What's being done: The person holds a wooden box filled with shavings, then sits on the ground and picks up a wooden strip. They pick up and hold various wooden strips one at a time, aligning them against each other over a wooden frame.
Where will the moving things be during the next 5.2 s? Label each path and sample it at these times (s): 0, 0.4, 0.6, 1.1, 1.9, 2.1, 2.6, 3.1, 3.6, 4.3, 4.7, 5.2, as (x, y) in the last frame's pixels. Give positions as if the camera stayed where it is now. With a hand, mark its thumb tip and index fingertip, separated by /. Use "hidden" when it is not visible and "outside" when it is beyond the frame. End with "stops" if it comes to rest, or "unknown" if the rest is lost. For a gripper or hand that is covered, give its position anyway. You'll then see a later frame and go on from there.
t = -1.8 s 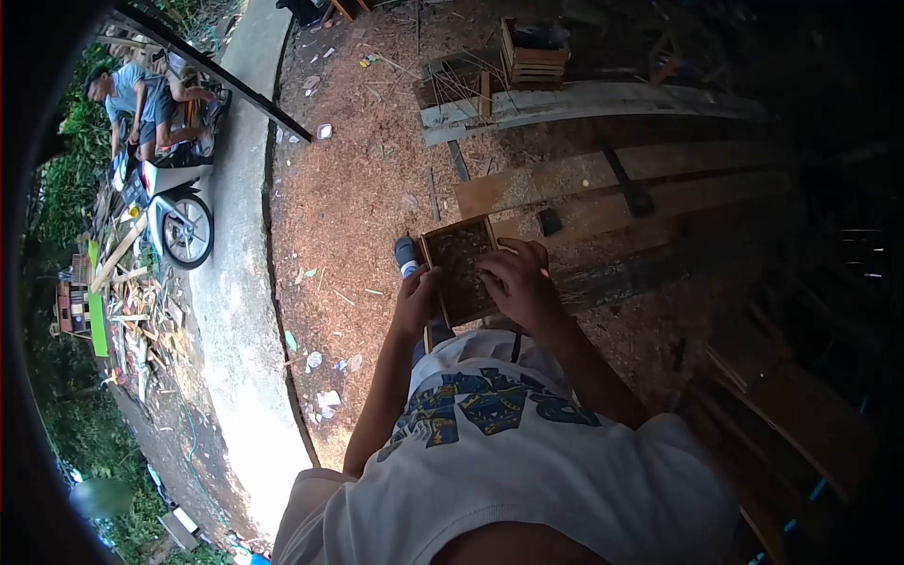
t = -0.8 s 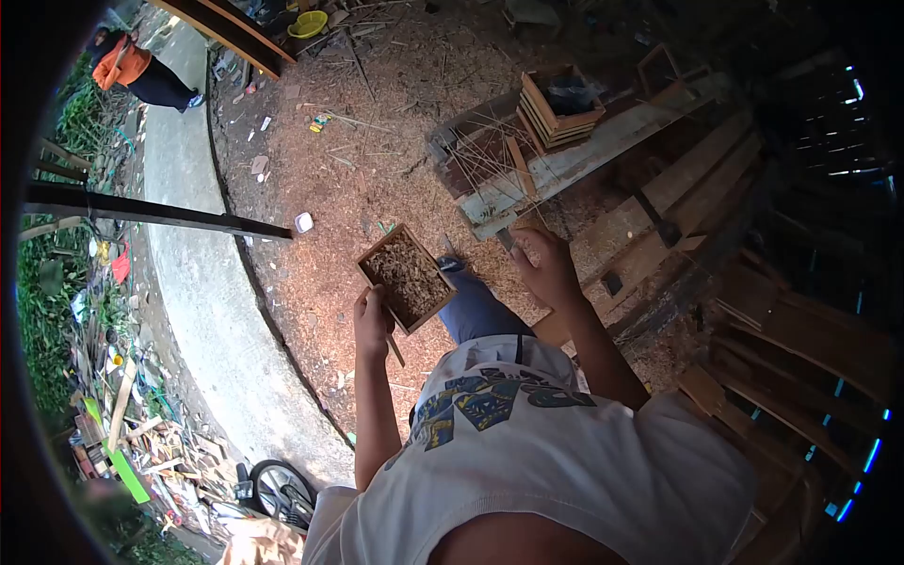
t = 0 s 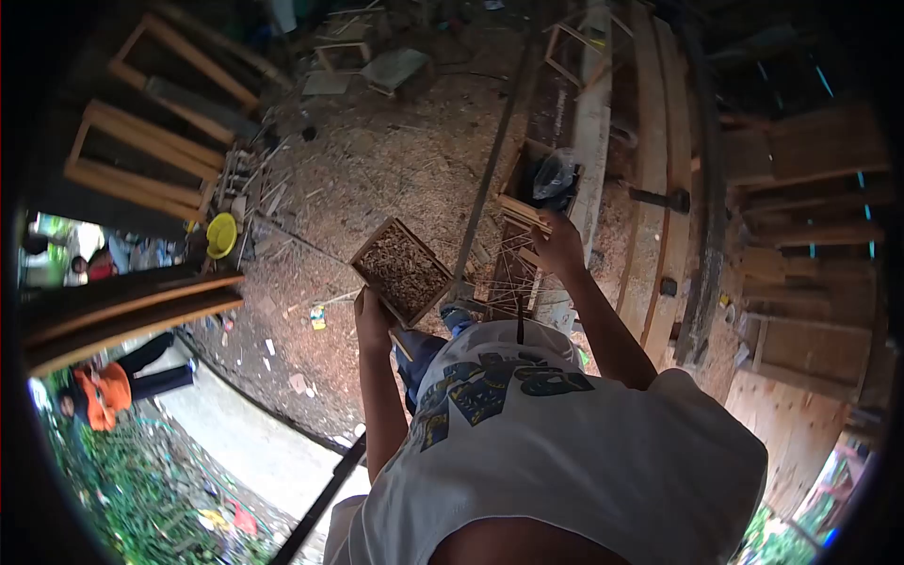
small square wooden box frame: (403, 271) (459, 179) (477, 148) (485, 112) (481, 106) (490, 112) (514, 133) (529, 141) (521, 137) (505, 105) (468, 85) (388, 41)
short wooden stick: (398, 345) (414, 220) (422, 160) (433, 112) (426, 110) (433, 115) (456, 133) (477, 139) (469, 146) (448, 128) (417, 116) (347, 87)
clear plastic bag of nails: (554, 177) (557, 174) (559, 179) (563, 178) (580, 166) (595, 152) (636, 202) (595, 236) (580, 242) (580, 242) (580, 242) hidden
left hand: (372, 283)/(382, 291) (432, 168)/(433, 182) (462, 131)/(460, 143) (475, 96)/(467, 104) (469, 87)/(463, 98) (478, 92)/(472, 104) (503, 111)/(496, 122) (518, 119)/(510, 127) (507, 114)/(503, 126) (482, 92)/(481, 107) (452, 81)/(453, 93) (376, 42)/(381, 53)
right hand: (535, 227)/(540, 213) (560, 177)/(577, 179) (560, 180)/(571, 188) (583, 186)/(585, 187) (615, 178)/(619, 176) (639, 169)/(642, 165) (669, 226)/(667, 223) (612, 256)/(612, 256) (612, 229)/(634, 230) (521, 120)/(532, 104) (479, 97)/(484, 91) (396, 36)/(399, 32)

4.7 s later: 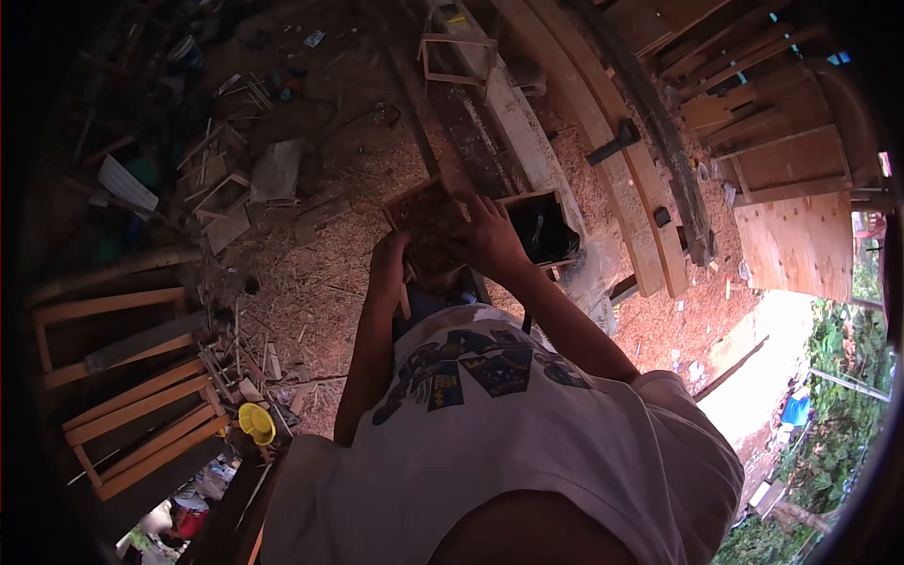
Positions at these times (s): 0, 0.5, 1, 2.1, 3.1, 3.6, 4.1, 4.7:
small square wooden box frame: (428, 230) (309, 234) (231, 230) (146, 171) (148, 165) (172, 141) (209, 105) (256, 127)
short wooden stick: (405, 301) (303, 312) (236, 293) (144, 208) (142, 184) (169, 152) (180, 147) (197, 150)
left hand: (404, 233)/(414, 243) (283, 241)/(297, 246) (210, 244)/(224, 247) (137, 182)/(145, 184) (137, 176)/(140, 176) (163, 150)/(166, 150) (171, 146)/(178, 138) (184, 154)/(189, 155)
right hand: (455, 244)/(453, 232) (307, 236)/(306, 229) (217, 213)/(222, 211) (136, 157)/(137, 154) (150, 136)/(149, 140) (168, 128)/(175, 125) (210, 97)/(214, 96) (256, 119)/(261, 118)

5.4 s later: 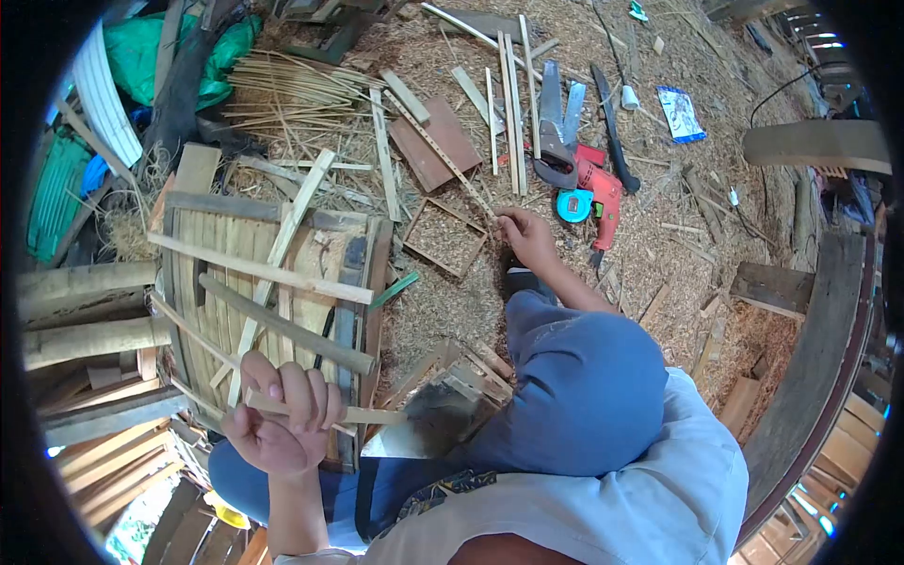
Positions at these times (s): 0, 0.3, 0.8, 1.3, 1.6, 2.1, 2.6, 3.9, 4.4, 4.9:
short wooden stick: (325, 411) (321, 418) (372, 403) (375, 389) (375, 384) (307, 418) (216, 545) (183, 494) stops
thin wooden strip with drilled holes: (439, 153) (439, 153) (439, 153) (439, 153) (440, 153) (446, 151) (445, 227) stops
left hand: (233, 402)/(271, 395) (238, 420)/(261, 398) (351, 431)/(341, 396) (353, 412)/(345, 382) (351, 406)/(344, 377) (256, 462)/(248, 416) outside/(168, 547) (158, 489)/(147, 484) stops
right hand: (502, 222)/(498, 216) (518, 216)/(509, 212) (521, 224)/(510, 223) (512, 225)/(511, 221) (490, 220)/(497, 211) (499, 210)/(501, 202) (467, 203)/(456, 184) (238, 404)/(229, 396) (213, 374)/(210, 347) (249, 357)/(234, 346)

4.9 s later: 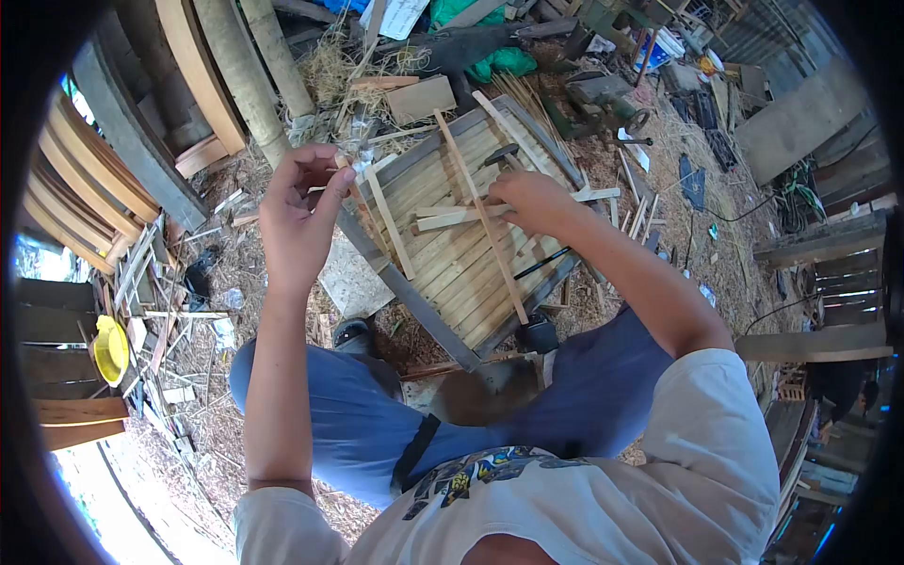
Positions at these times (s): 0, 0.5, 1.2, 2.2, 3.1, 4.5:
short wooden stick: (362, 206) (391, 205) (431, 220) (438, 207) (445, 212) (433, 220)
long pale wooden strip with holes: (524, 147) (540, 167) (542, 146) (576, 173) (577, 180) (574, 182)
left hand: (348, 174)/(336, 155) (368, 178)/(358, 154) (403, 176)/(411, 157) (419, 172)/(421, 154) (438, 193)/(428, 169) (421, 194)/(412, 165)
right hand: (506, 219)/(500, 203) (536, 169)/(542, 165) (591, 186)/(591, 190) (594, 184)/(599, 185) (603, 193)/(605, 192) (602, 194)/(605, 191)

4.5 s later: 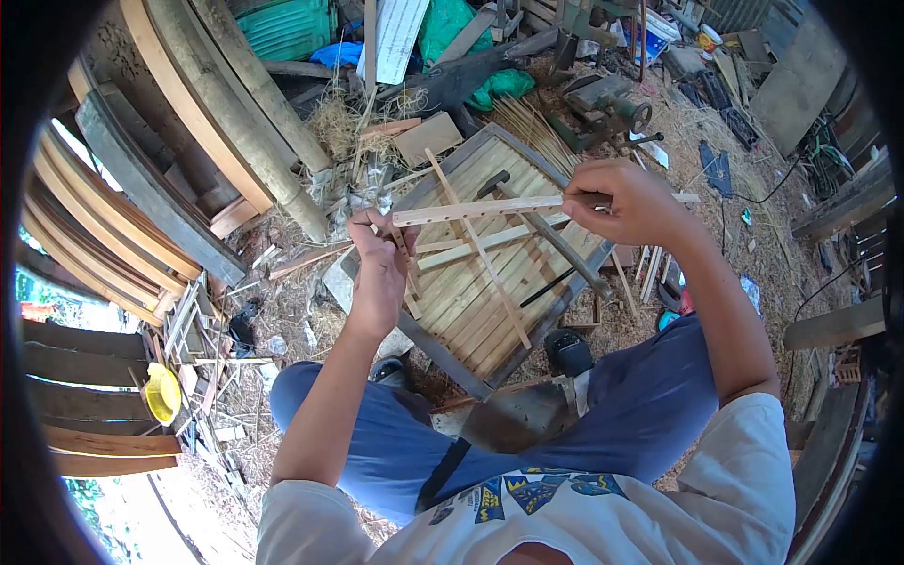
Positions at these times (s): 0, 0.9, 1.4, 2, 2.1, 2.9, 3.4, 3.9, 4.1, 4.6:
left hand: (391, 244)/(380, 219) (400, 237)/(396, 218) (400, 233)/(401, 218) (406, 232)/(404, 220) (408, 231)/(402, 217) (407, 232)/(405, 221) (406, 231)/(402, 221) stops

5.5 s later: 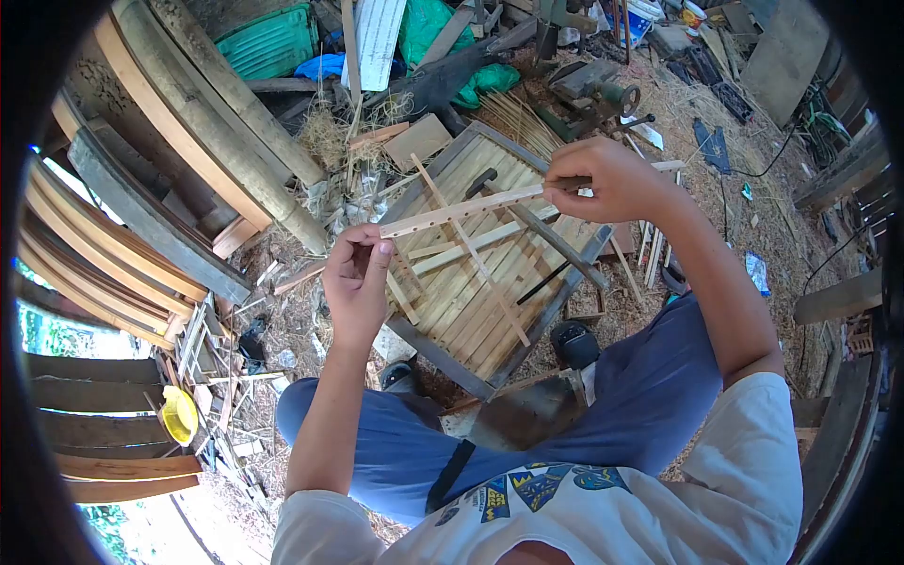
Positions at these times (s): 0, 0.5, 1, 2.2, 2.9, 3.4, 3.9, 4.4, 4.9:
left hand: (388, 244)/(379, 232) (391, 243)/(383, 232) (393, 244)/(382, 235) (390, 244)/(383, 231) (395, 245)/(383, 233) (395, 244)/(383, 233) (402, 248)/(384, 235) stops

